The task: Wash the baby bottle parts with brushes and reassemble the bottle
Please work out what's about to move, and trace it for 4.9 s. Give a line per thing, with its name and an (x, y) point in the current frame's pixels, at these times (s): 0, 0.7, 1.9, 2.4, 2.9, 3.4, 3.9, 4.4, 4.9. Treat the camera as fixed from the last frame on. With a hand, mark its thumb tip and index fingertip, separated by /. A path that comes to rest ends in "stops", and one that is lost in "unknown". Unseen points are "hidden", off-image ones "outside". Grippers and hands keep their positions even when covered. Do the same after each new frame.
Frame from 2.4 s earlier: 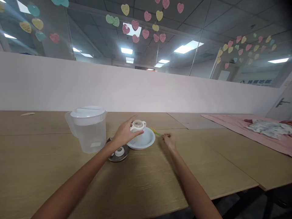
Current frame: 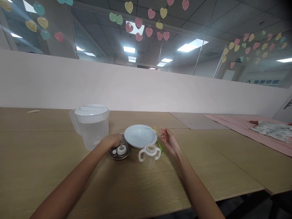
translucent bottle nipple: hidden (135, 121) (148, 127) stops
right hand: (166, 127)/(163, 130) (170, 126)/(166, 126) (173, 126)/(166, 132) (172, 126)/(166, 131) (172, 126)/(165, 131) (172, 126)/(166, 131) (172, 126)/(166, 131) (172, 125)/(166, 131) (168, 127)/(162, 132)

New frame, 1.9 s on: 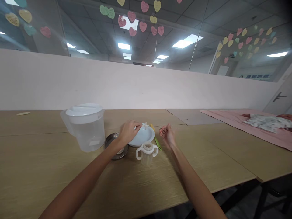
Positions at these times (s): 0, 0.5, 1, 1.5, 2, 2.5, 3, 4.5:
left hand: (140, 126)/(142, 126) (140, 126)/(143, 127) (140, 126)/(142, 127) (140, 126)/(142, 127) (140, 126)/(142, 127) (141, 126)/(142, 127) (142, 127)/(144, 128) (145, 131)/(148, 132)
right hand: (169, 123)/(163, 129) (169, 123)/(163, 128) (168, 123)/(162, 128) (168, 123)/(162, 128) (169, 123)/(162, 128) (168, 123)/(162, 128) (164, 124)/(158, 130) (155, 130)/(157, 141)

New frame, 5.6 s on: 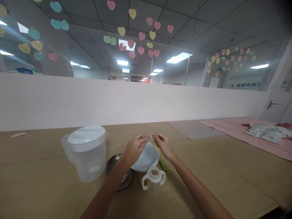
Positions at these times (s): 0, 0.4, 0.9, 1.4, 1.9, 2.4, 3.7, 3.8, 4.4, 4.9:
translucent bottle nipple: (151, 137) (142, 134) (139, 137) (137, 136) (139, 134) (139, 137) (147, 156) (146, 157) (146, 147) (152, 156)
white screw collar ring: (124, 178) (124, 178) (124, 178) (124, 178) (124, 178) (124, 178) (123, 177) (121, 175) (116, 169) (121, 162)
left hand: (147, 141)/(151, 140) (141, 137)/(142, 141) (138, 139)/(140, 141) (136, 138)/(137, 143) (141, 137)/(140, 142) (138, 140)/(138, 143) (119, 172)/(122, 175) (118, 171)/(122, 173) (118, 162)/(116, 168) (121, 156)/(120, 162)
right hand: (152, 135)/(156, 144) (154, 120)/(159, 133) (191, 114)/(190, 127) (153, 136)/(155, 137) (140, 138)/(137, 135) (140, 141)/(139, 139) (151, 159)/(147, 160) (150, 161)/(147, 161) (148, 151)/(150, 146) (154, 163)/(152, 154)

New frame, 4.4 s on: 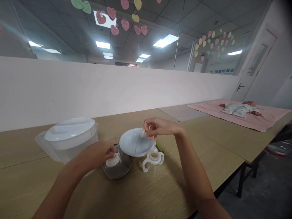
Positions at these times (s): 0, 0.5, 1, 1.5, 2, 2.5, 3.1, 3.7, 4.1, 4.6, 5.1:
clear baby bottle with white handles: (153, 162) (153, 162) (153, 162) (153, 162) (154, 163) (152, 163) (152, 165) (148, 164) (148, 164) stops
translucent bottle nipple: (144, 133) (150, 141) (147, 129) (144, 116) (165, 150) (156, 151) (154, 150) (150, 150) (150, 149) (149, 150) (149, 152)
white screw collar ring: (113, 160) (117, 153) (131, 133) (146, 119) (162, 152) (154, 153) (154, 154) (150, 155) (150, 154) (149, 155) (149, 157)
left hand: (115, 154)/(113, 159) (118, 147)/(117, 153) (131, 141)/(129, 143) (146, 148)/(142, 131) (156, 168)/(147, 151) (155, 167)/(148, 151) (157, 168)/(149, 152) (154, 166)/(147, 155) (153, 166)/(146, 152) (150, 166)/(140, 151) (151, 171)/(141, 151)
right hand: (147, 136)/(148, 132) (153, 147)/(149, 139) (122, 140)/(121, 134) (137, 120)/(141, 122) (166, 150)/(159, 147) (156, 153)/(152, 146) (157, 149)/(154, 149) (158, 158)/(155, 155) (156, 154)/(154, 143) (145, 156)/(151, 150) (145, 160)/(149, 154)

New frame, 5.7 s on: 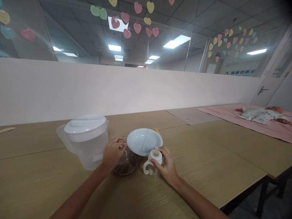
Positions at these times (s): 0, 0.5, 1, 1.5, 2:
clear dome bottle cap: (123, 150) (126, 143) (155, 152) stops
left hand: (125, 144)/(126, 147) (125, 149)/(131, 137) (154, 156)/(160, 147) (155, 160)/(157, 145) (155, 165)/(156, 146)
right hand: (152, 159)/(155, 153) (151, 160)/(155, 150) (151, 159)/(160, 144) (152, 163)/(158, 146) (149, 164)/(157, 145)

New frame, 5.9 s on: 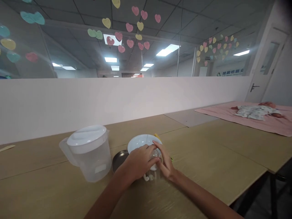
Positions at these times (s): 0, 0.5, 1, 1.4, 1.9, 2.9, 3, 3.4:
clear dome bottle cap: (156, 156) (150, 158) (152, 157) (138, 140) (142, 153) hidden hidden hidden
left hand: (157, 158)/(159, 151) (153, 163)/(159, 158) (154, 161)/(159, 152) (141, 141)/(140, 136) (146, 154)/(147, 153) (150, 158)/(148, 163) (149, 157)/(147, 163) (149, 155)/(148, 159)
right hand: (157, 160)/(154, 144) (150, 168)/(152, 146) (150, 174)/(150, 147) (149, 172)/(151, 146) (148, 168)/(149, 148) (146, 171)/(151, 149) stops

